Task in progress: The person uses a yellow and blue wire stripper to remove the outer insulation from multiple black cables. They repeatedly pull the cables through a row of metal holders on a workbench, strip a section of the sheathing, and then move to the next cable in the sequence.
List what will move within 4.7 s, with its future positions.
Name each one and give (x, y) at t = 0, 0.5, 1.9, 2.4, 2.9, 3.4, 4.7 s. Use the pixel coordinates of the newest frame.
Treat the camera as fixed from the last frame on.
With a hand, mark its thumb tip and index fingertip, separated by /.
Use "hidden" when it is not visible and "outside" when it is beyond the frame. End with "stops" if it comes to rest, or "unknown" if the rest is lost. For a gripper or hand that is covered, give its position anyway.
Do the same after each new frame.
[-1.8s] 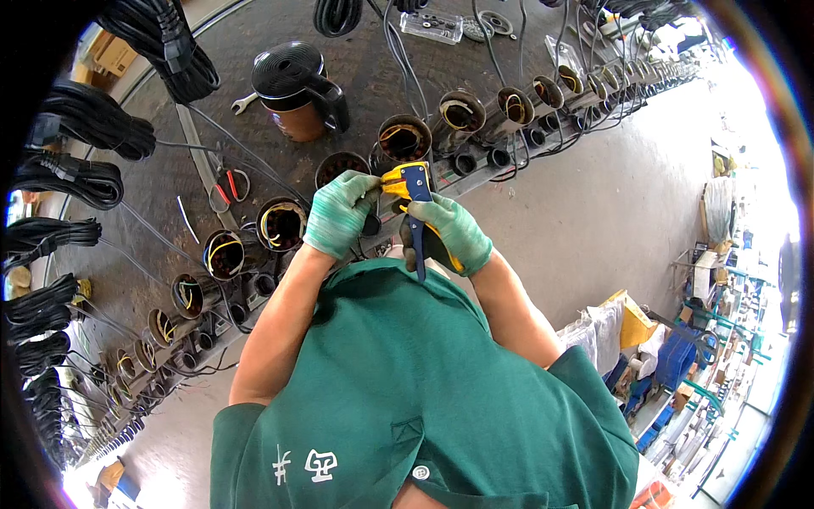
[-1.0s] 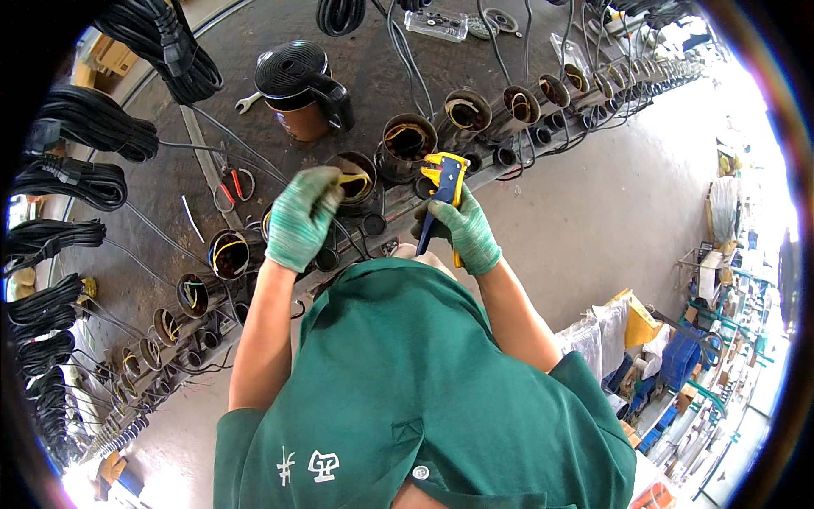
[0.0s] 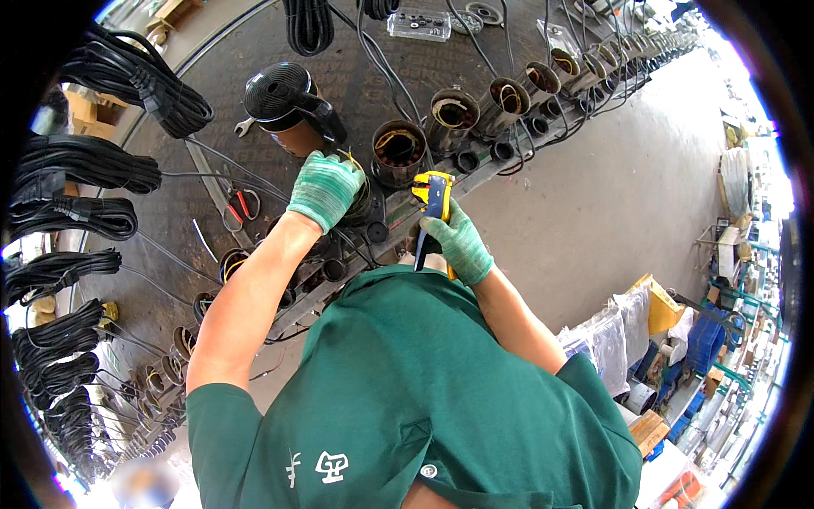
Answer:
yellow and blue wire stripper: (435, 209) (427, 207) (417, 214) (446, 219) (478, 221) (488, 162) (451, 157)
yellow lead wire: (396, 137) (396, 137) (396, 137) (396, 137) (396, 137) (396, 145) (430, 131)
left hand: (347, 186)/(351, 178) (362, 199)/(363, 190) (373, 201)/(376, 188) (373, 197)/(376, 188) (380, 148)/(377, 133) (385, 152)/(384, 146) (403, 148)/(408, 139)
right hand: (422, 223)/(423, 200) (414, 222)/(413, 200) (413, 212)/(399, 215) (447, 218)/(430, 210) (473, 220)/(465, 204) (488, 173)/(469, 154) (447, 161)/(433, 151)

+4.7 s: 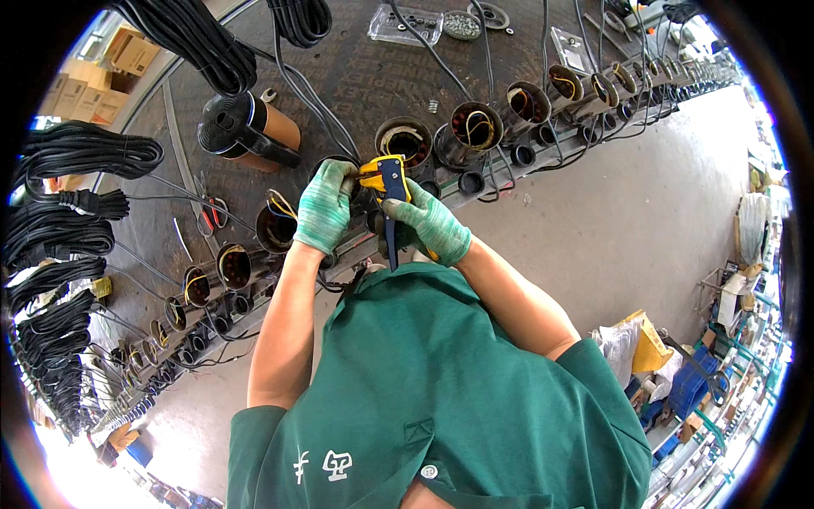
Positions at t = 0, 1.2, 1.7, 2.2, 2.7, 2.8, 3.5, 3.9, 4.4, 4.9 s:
yellow and blue wire stripper: (394, 196) (438, 195) (432, 201) (436, 201) (431, 202) (431, 202) (426, 209) (422, 207) (418, 207) (408, 203)
blue lead wire: hidden hidden hidden hidden hidden hidden (345, 193) (344, 194) (381, 183) (372, 182)
left hand: (348, 181)/(353, 171) (313, 183)/(323, 168) (349, 192)/(346, 178) (347, 185)/(343, 175) (340, 185)/(342, 171) (341, 185)/(343, 171) (343, 198)/(365, 180) (346, 199)/(362, 182) (370, 190)/(365, 184) (364, 189)/(361, 183)
right hand: (385, 203)/(379, 186) (431, 203)/(425, 183) (424, 209)/(421, 190) (429, 209)/(423, 191) (423, 213)/(416, 191) (423, 213)/(417, 191) (417, 221)/(414, 200) (414, 219)/(411, 198) (412, 222)/(405, 196) (399, 218)/(392, 189)

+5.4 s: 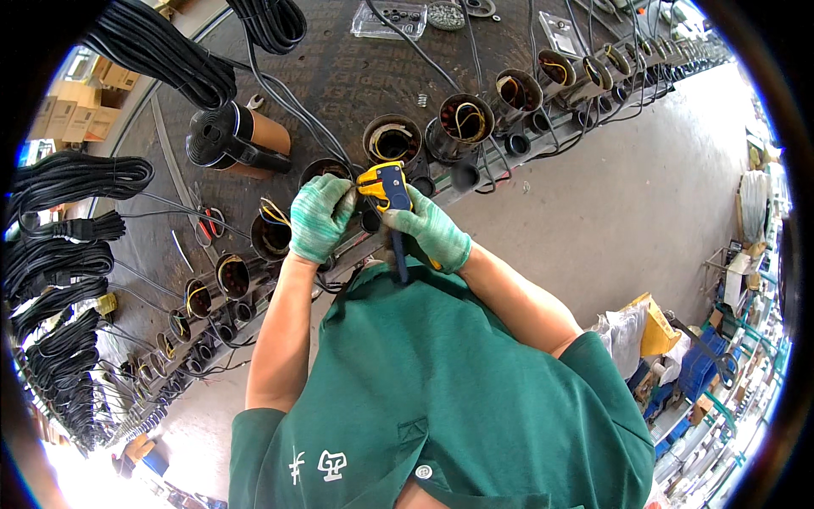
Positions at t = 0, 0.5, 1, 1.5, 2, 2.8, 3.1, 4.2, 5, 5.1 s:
yellow and blue wire stripper: (397, 202) (421, 195) (424, 196) (427, 199) (393, 179) (396, 153) (390, 155) (401, 197) (407, 204) (406, 201)
right hand: (387, 218)/(377, 195) (416, 207)/(406, 181) (419, 210)/(410, 182) (421, 213)/(415, 184) (381, 204)/(381, 164) (371, 177)/(384, 141) (367, 178)/(373, 145) (387, 210)/(382, 188) (403, 222)/(396, 184) (403, 222)/(400, 179)

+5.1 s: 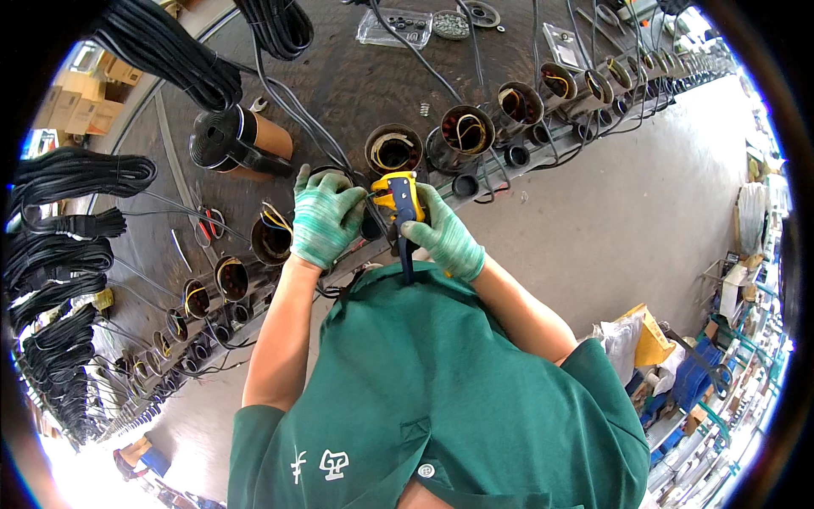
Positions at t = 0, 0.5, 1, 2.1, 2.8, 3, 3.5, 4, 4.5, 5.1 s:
yellow and blue wire stripper: (406, 210) (462, 172) (471, 188) (478, 188) (482, 202) (472, 190) (471, 139) (481, 145) (476, 147) (470, 148)
yellow lead wire: hidden hidden hidden hidden (408, 168) (407, 167) (398, 172) (389, 180) (396, 178) (380, 159)
left hand: (360, 202)/(363, 195) (361, 196)/(367, 177) (381, 191)/(377, 168) (397, 174)/(397, 152) (407, 180)/(408, 151) (406, 182)/(412, 149) (390, 178)/(389, 164) (381, 185)/(385, 173) (388, 187)/(394, 171) (382, 165)/(381, 152)
right hand: (402, 231)/(400, 188) (443, 193)/(448, 147) (461, 202)/(464, 166) (467, 204)/(468, 170) (467, 217)/(473, 182) (463, 210)/(463, 171) (468, 155)/(446, 129) (481, 159)/(457, 135) (472, 162)/(453, 137) (468, 161)/(446, 136)

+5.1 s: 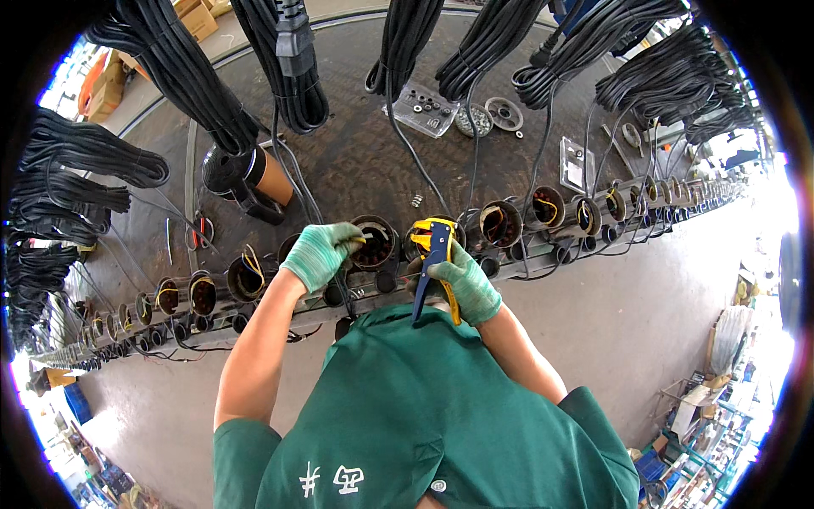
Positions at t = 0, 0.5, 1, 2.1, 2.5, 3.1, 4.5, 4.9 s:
yellow and blue wire stripper: (438, 256) (405, 224) (392, 221) (388, 222) (388, 224) (409, 192) (408, 213) (394, 219)
white lead wire: (369, 233) (357, 208) (353, 214) (359, 211) (359, 213) (353, 204) (356, 213) (367, 233)
yellow lead wire: (357, 241) hidden hidden hidden hidden (355, 216) (370, 219) (365, 212)
left hand: (357, 246)/(361, 234) (351, 218)/(350, 212) (356, 219)/(354, 215) (354, 225)/(356, 205) (356, 228)/(356, 210) (355, 221)/(355, 204) (356, 218)/(357, 217) (356, 219)/(354, 216)
right hand: (430, 269)/(422, 237) (401, 227)/(392, 211) (385, 230)/(380, 213) (385, 245)/(379, 212) (384, 242)/(379, 216) (391, 218)/(395, 171) (397, 229)/(388, 197) (388, 231)/(378, 209)

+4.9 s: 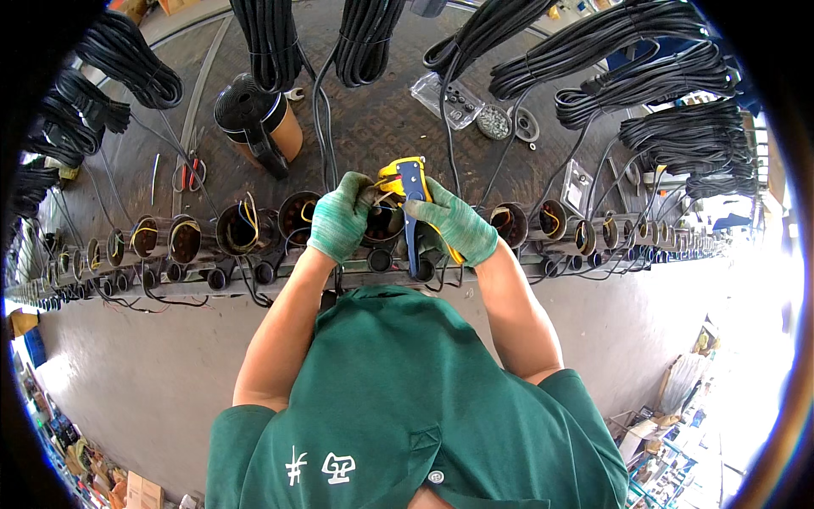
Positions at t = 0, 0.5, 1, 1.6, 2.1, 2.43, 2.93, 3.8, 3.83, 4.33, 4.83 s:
yellow and blue wire stripper: (413, 197) (415, 191) (460, 180) (528, 232) (525, 237) (516, 241) (483, 241) (468, 260) (468, 260) (495, 249) (487, 272)
yellow lead wire: (380, 185) (377, 189) (371, 177) (379, 224) stops
left hand: (370, 189)/(368, 186) (369, 192)/(369, 187) (368, 186)/(367, 185) (436, 225)/(447, 214) (437, 213)/(447, 202) (437, 219)/(445, 209) (441, 232)/(462, 224) (462, 229)/(468, 226) (462, 230)/(468, 227) (460, 247)/(467, 235) (465, 244)/(469, 235)
right hand: (407, 207)/(397, 184) (406, 199)/(401, 195) (454, 184)/(452, 160) (525, 237)/(523, 214) (525, 242)/(519, 218) (517, 246)/(507, 225) (469, 252)/(482, 225) (447, 260)/(470, 237) (446, 258)/(470, 236) (478, 254)/(496, 227) (486, 277)/(481, 256)

